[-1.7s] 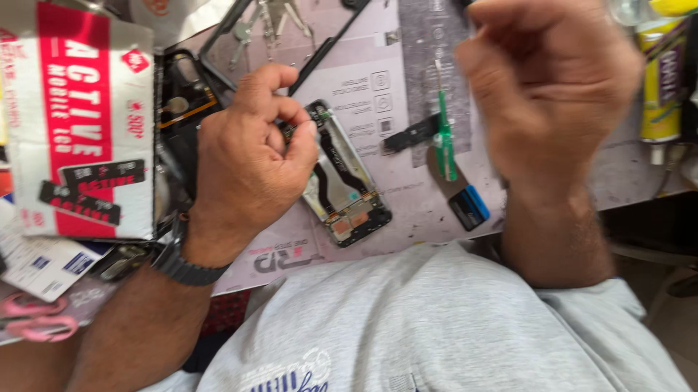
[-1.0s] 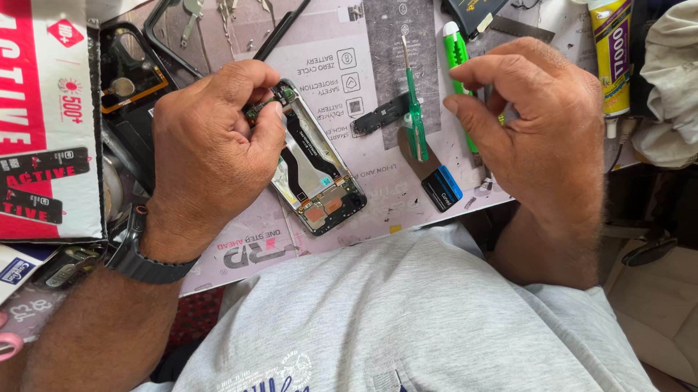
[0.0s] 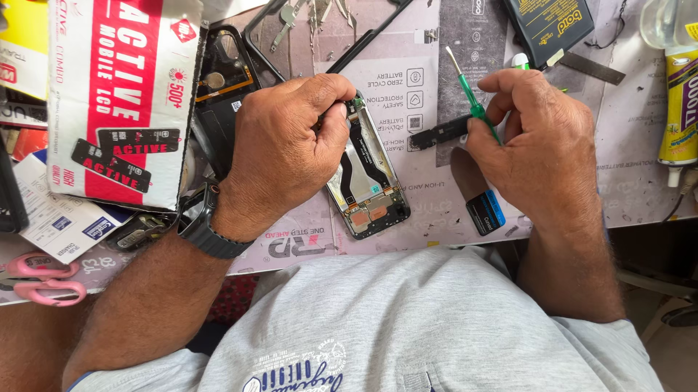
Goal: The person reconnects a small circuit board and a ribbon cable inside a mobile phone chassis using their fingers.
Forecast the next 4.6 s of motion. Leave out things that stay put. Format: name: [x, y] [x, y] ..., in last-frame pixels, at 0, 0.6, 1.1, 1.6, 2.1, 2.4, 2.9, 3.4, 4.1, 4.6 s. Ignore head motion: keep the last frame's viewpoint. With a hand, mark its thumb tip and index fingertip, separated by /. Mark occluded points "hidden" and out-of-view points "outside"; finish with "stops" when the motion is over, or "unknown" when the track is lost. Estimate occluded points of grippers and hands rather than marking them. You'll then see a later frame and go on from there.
green-handled tester screwdriver: [476, 105] [489, 83] stops
bright green utility knife: [521, 65] [521, 65] [521, 65] [521, 65] [521, 65] [521, 65] [521, 65] [521, 65] [637, 93] [542, 61]
small green circuit board with black jack: [349, 107] [359, 99] [361, 99] [364, 95] [344, 99] [341, 98] hidden hidden [385, 97] [371, 85]
left hand: [340, 103]/[353, 93] [353, 103]/[359, 87] [361, 99]/[367, 83] [369, 92]/[376, 78] [332, 101]/[342, 88] [334, 101]/[341, 88] [342, 98]/[348, 82] [371, 108]/[373, 98] [382, 100]/[390, 87] [365, 89]/[369, 77]
right hand: [474, 119]/[490, 92] [646, 88]/[674, 75] [590, 144]/[608, 124] [551, 152]/[571, 129] [512, 136]/[531, 127] [467, 140]/[483, 123] [483, 124]/[497, 108] [529, 146]/[549, 134] [582, 122]/[603, 109] [508, 79]/[504, 58]

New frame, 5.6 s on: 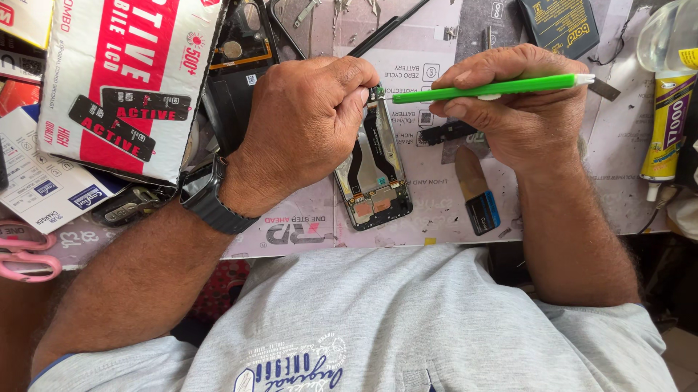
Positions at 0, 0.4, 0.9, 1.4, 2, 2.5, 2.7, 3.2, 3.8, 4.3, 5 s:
bright green utility knife: [489, 89] [483, 84] [476, 66] [480, 65] [512, 105] [513, 71] stops
small green circuit board with black jack: [372, 94] [371, 94] [371, 96] [373, 99] [370, 93] [370, 101] [373, 113] [418, 96] [413, 99] [403, 104] [395, 112]
small green circuit board: hidden hidden hidden hidden hidden hidden hidden hidden [343, 148] [344, 149] [369, 124]
left hand: [366, 89]/[372, 80] [364, 91]/[371, 83] [364, 96]/[372, 86] [365, 97]/[373, 87] [367, 89]/[370, 78] [363, 102]/[369, 94] [369, 112]/[375, 101] [343, 130]/[338, 115] [340, 159]/[331, 140] [338, 157]/[342, 142] [359, 126]/[362, 114]
right hand: [450, 105]/[462, 81] [451, 98]/[460, 76] [456, 80]/[461, 68] [456, 81]/[460, 66] [501, 135]/[543, 61] [485, 121]/[498, 97] [413, 124]/[417, 106] [441, 88]/[443, 83] [439, 86]/[439, 81] [438, 92]/[440, 76] [428, 98]/[431, 82]

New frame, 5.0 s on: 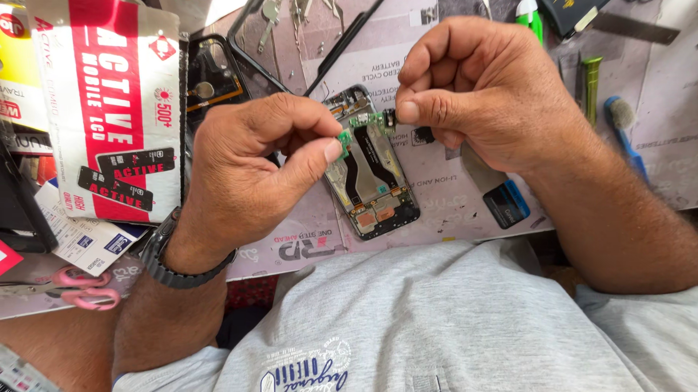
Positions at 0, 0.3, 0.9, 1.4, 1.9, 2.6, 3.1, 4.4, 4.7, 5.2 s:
small green circuit board with black jack: [373, 121] [370, 123] [365, 118] [368, 121] [366, 125] [363, 127] stops
small green circuit board: [341, 143] [340, 143] [335, 138] [324, 143] stops
left hand: [331, 147]/[332, 133] [331, 149]/[337, 127] [325, 138]/[332, 122] [323, 138]/[325, 110] [320, 140]/[321, 111] [321, 139]/[322, 112] stops
right hand: [408, 100]/[411, 79] [405, 102]/[408, 79] [398, 99]/[402, 76] [399, 103]/[406, 80] [398, 107]/[404, 84] [399, 106]/[402, 83] [398, 110]/[403, 87] stops

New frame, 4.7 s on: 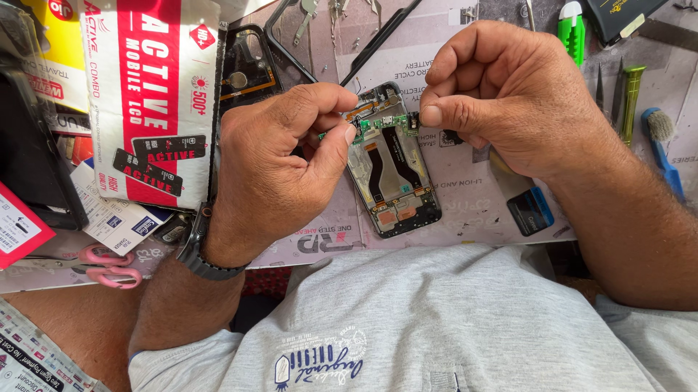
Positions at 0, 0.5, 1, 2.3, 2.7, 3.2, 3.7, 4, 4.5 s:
small green circuit board with black jack: [392, 121] [391, 123] [387, 129] [386, 134] [385, 134] [385, 133] [385, 133] [383, 135] [434, 69]
small green circuit board: [348, 132] [348, 133] [362, 149] [369, 149] [367, 150] [367, 148] [367, 148] [365, 148] [349, 109]
left hand: [350, 125]/[351, 103] [350, 124]/[351, 103] [363, 144]/[367, 117] [368, 146]/[372, 128] [368, 146]/[370, 130] [366, 146]/[370, 130] [365, 144]/[370, 131] [365, 144]/[370, 130] [341, 109]/[338, 95]
right hand: [431, 104]/[436, 81] [429, 105]/[434, 82] [424, 114]/[429, 87] [419, 121]/[423, 96] [417, 119]/[424, 95] [417, 121]/[425, 96] [417, 121]/[424, 96] [419, 120]/[424, 95] [471, 64]/[475, 53]

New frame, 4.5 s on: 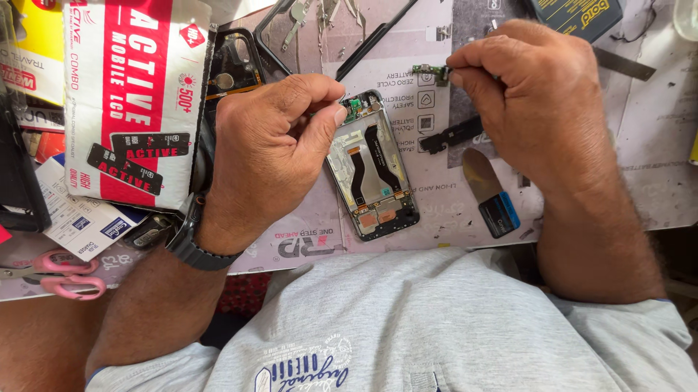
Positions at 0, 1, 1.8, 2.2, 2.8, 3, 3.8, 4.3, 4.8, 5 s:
small green circuit board with black jack: [430, 73] [410, 59] stops
small green circuit board: [349, 107] [372, 109] [372, 108] [375, 111] [378, 116] [378, 118] [381, 118] [383, 119] [376, 124] [376, 125]
left hand: [341, 106]/[339, 93] [365, 113]/[365, 102] [366, 119]/[367, 104] [363, 121]/[369, 105] [362, 124]/[370, 110] [361, 125]/[370, 111] [365, 124]/[371, 114] [362, 126]/[374, 113] [361, 128]/[370, 116] [361, 128]/[369, 118]
right hand: [456, 72]/[462, 62] [385, 126]/[387, 113] [384, 127]/[395, 105] [387, 129]/[393, 92] [386, 132]/[387, 76] stops

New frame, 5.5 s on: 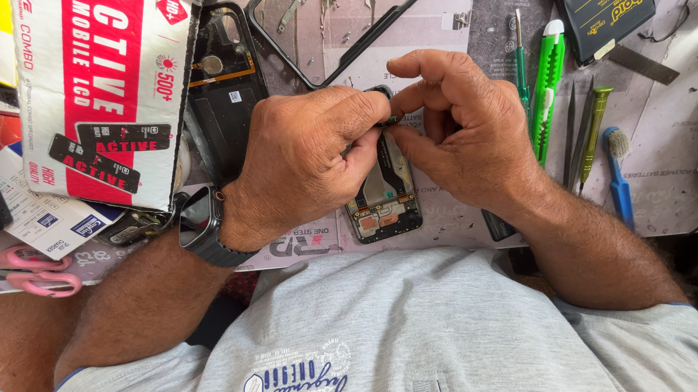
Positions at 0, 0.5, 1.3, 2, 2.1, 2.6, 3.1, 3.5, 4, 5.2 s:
left hand: [372, 122]/[383, 116] [378, 129]/[384, 103] [378, 122]/[392, 101] [378, 119]/[395, 108] [378, 120]/[397, 109] [375, 122]/[393, 114] [373, 122]/[392, 113] [372, 125]/[389, 110] [371, 126]/[391, 109] [372, 122]/[381, 111]
right hand: [394, 130]/[400, 68] [392, 130]/[401, 63] [395, 127]/[407, 58] [395, 128]/[413, 65] [395, 127]/[415, 67] [395, 129]/[420, 79] [395, 126]/[421, 79] [394, 133]/[410, 87] [394, 126]/[413, 82] [396, 127]/[420, 79]

